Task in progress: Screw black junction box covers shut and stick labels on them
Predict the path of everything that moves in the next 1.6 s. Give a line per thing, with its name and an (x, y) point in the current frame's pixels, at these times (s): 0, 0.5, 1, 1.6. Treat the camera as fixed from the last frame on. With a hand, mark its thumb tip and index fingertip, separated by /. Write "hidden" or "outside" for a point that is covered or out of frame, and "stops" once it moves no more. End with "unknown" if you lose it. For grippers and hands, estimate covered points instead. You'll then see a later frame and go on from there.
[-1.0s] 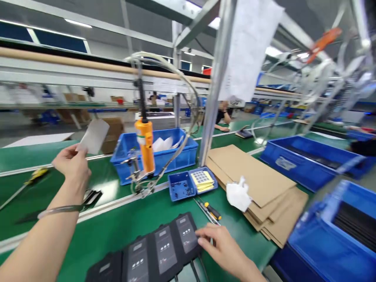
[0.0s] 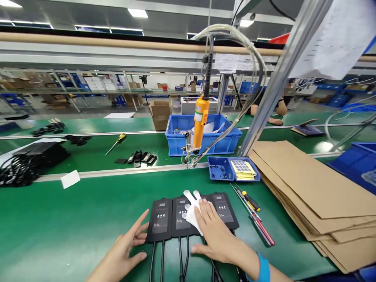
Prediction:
white cloth glove: (194, 210) (159, 233) (306, 190) (315, 196)
left hand: (143, 248)/(144, 213) (141, 237)/(133, 211) (176, 227)/(174, 197) (218, 235)/(206, 184)
right hand: (191, 249)/(194, 207) (174, 252)/(161, 234) (310, 198)/(309, 191) (223, 226)/(225, 201)

